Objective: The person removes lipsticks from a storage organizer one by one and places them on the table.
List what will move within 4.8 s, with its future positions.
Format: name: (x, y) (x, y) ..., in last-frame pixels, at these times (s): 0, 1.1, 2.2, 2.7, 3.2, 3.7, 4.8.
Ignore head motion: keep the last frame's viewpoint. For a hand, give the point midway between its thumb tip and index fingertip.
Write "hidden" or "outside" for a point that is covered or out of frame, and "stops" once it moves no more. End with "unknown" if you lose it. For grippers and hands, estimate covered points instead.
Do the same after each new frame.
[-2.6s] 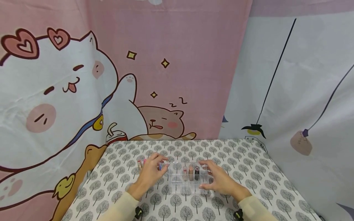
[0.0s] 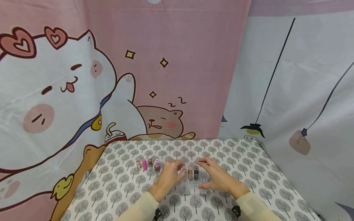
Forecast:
pale pink and silver lipstick: (184, 173) (184, 173) (184, 171) (183, 170) (182, 168) (180, 168) (173, 167)
left hand: (189, 169) (189, 169) (189, 166) (188, 166) (186, 165) (184, 164) (176, 163)

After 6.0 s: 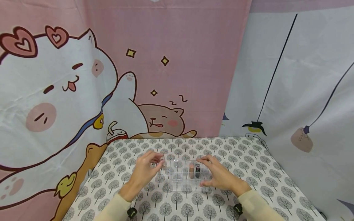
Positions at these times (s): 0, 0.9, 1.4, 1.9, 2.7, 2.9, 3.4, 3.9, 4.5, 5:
pale pink and silver lipstick: (164, 165) (157, 167) (154, 169) stops
left hand: (166, 160) (160, 166) (157, 166) (156, 165) (155, 165) (155, 165) (155, 165) (155, 163) (163, 161) (172, 161)

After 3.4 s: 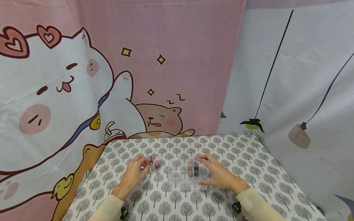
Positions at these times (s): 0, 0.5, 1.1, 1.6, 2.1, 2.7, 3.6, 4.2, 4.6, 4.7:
left hand: (154, 165) (153, 163) (161, 160) (170, 160) (179, 162) (187, 165) (194, 167) stops

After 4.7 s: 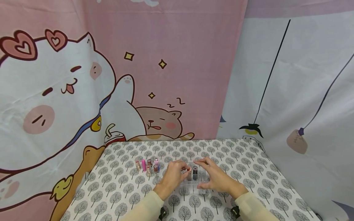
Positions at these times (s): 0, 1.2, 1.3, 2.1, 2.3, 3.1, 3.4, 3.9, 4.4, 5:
tan lipstick: (189, 173) (189, 171) (189, 171) (189, 170) (189, 169) (188, 168) (185, 167) (181, 167) (178, 167) (174, 168)
left hand: (194, 171) (195, 169) (195, 169) (194, 166) (194, 166) (192, 164) (189, 163) (185, 164) (182, 163) (177, 163)

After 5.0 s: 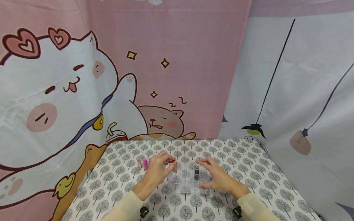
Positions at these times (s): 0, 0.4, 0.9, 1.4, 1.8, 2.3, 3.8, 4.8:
tan lipstick: (175, 167) (172, 167) (168, 166) (158, 168) (155, 170) (149, 171) (145, 169) hidden
left hand: (179, 163) (176, 163) (170, 163) (161, 163) (158, 166) (152, 168) (148, 164) (158, 163)

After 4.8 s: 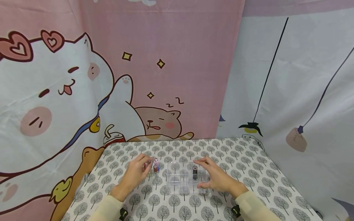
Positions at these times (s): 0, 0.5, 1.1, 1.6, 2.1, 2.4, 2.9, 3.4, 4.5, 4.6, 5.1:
black lipstick: (195, 173) (195, 173) (195, 173) (195, 173) (195, 173) (195, 173) (195, 172) (195, 170) (192, 166) (192, 166) (186, 164)
left hand: (156, 164) (171, 167) (187, 169) (196, 170) (200, 170) (200, 169) (200, 169) (200, 167) (197, 162) (196, 162) (191, 162)

